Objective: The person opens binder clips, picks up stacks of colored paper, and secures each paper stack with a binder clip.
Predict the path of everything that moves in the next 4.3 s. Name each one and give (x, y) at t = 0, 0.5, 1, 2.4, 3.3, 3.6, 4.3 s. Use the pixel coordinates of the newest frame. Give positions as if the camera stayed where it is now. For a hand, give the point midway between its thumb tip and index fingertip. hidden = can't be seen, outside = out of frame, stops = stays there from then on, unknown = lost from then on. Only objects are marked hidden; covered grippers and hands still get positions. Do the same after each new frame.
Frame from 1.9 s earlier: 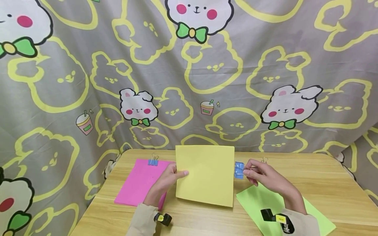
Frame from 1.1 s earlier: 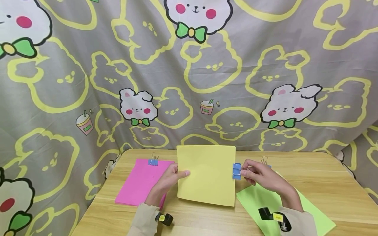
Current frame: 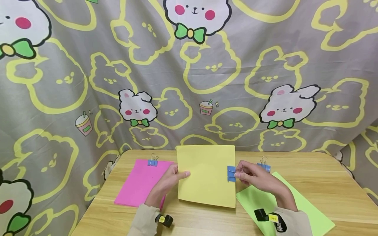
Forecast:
yellow paper stack: (207, 176) (207, 176) (208, 176) (204, 196) (198, 184) (203, 183) (204, 183)
blue binder clip: (232, 174) (233, 175) (234, 175) (219, 181) (205, 160) stops
left hand: (191, 173) (192, 174) (193, 174) (194, 180) (185, 173) (186, 171) (185, 169)
right hand: (238, 177) (238, 178) (238, 178) (221, 180) (268, 155) (268, 159) (264, 162)

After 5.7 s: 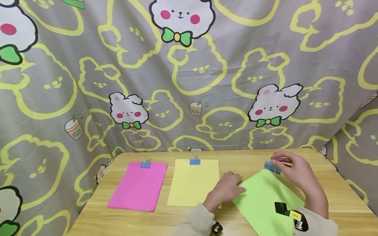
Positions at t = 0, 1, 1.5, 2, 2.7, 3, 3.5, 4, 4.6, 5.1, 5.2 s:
green paper stack: (272, 203) (283, 204) (282, 204) (279, 203) (259, 194) (243, 191) (229, 190) (216, 170) (200, 167) stops
blue binder clip: (272, 168) (298, 176) (298, 177) (298, 176) (296, 176) (292, 175) (290, 175) (287, 174) (279, 173) stops
left hand: (245, 187) (254, 199) (256, 197) (257, 196) (244, 182) (230, 176) (215, 173) (196, 157) (188, 158) (184, 158) (184, 160)
right hand: (273, 161) (296, 168) (297, 169) (297, 167) (297, 166) (294, 166) (292, 166) (290, 167) (285, 169) stops

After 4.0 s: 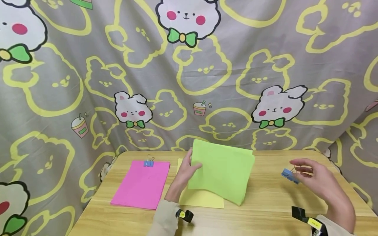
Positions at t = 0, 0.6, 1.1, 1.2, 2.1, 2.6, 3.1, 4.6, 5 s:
green paper stack: (220, 170) (206, 167) (205, 165) (205, 166) (206, 165) (205, 164) (202, 163) (200, 168) (200, 166)
blue binder clip: (291, 176) (282, 174) (281, 174) (281, 174) (279, 174) (280, 174) (278, 172) (266, 169) (261, 170)
left hand: (199, 157) (191, 157) (187, 158) (187, 159) (190, 165) (189, 165) (187, 164) stops
right hand: (293, 168) (288, 170) (286, 171) (286, 171) (285, 170) (288, 170) (287, 171) (275, 169) (270, 170)

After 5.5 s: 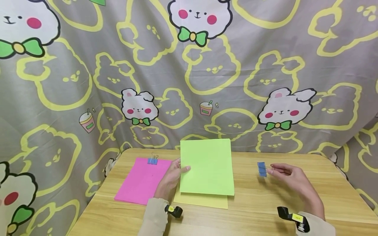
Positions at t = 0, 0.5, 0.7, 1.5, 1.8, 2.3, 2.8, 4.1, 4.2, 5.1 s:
blue binder clip: (262, 169) (260, 165) (258, 166) (252, 168) (250, 168) (247, 168) (247, 167) (239, 166) (239, 166) (235, 166)
right hand: (272, 169) (270, 165) (268, 165) (262, 166) (260, 168) (258, 168) (257, 168) (249, 167) (249, 167) (245, 166)

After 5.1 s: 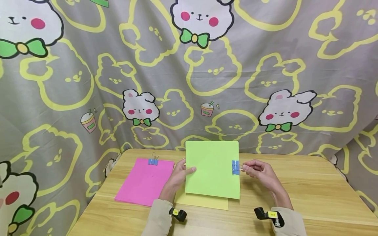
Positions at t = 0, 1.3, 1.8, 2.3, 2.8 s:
green paper stack: (213, 169) (218, 171) (229, 180) (246, 191) (261, 196)
blue binder clip: (236, 167) (240, 165) (248, 164) (257, 170) (267, 171)
left hand: (196, 164) (196, 162) (204, 169) (219, 184) (234, 196)
right hand: (245, 167) (249, 160) (255, 157) (264, 162) (271, 163)

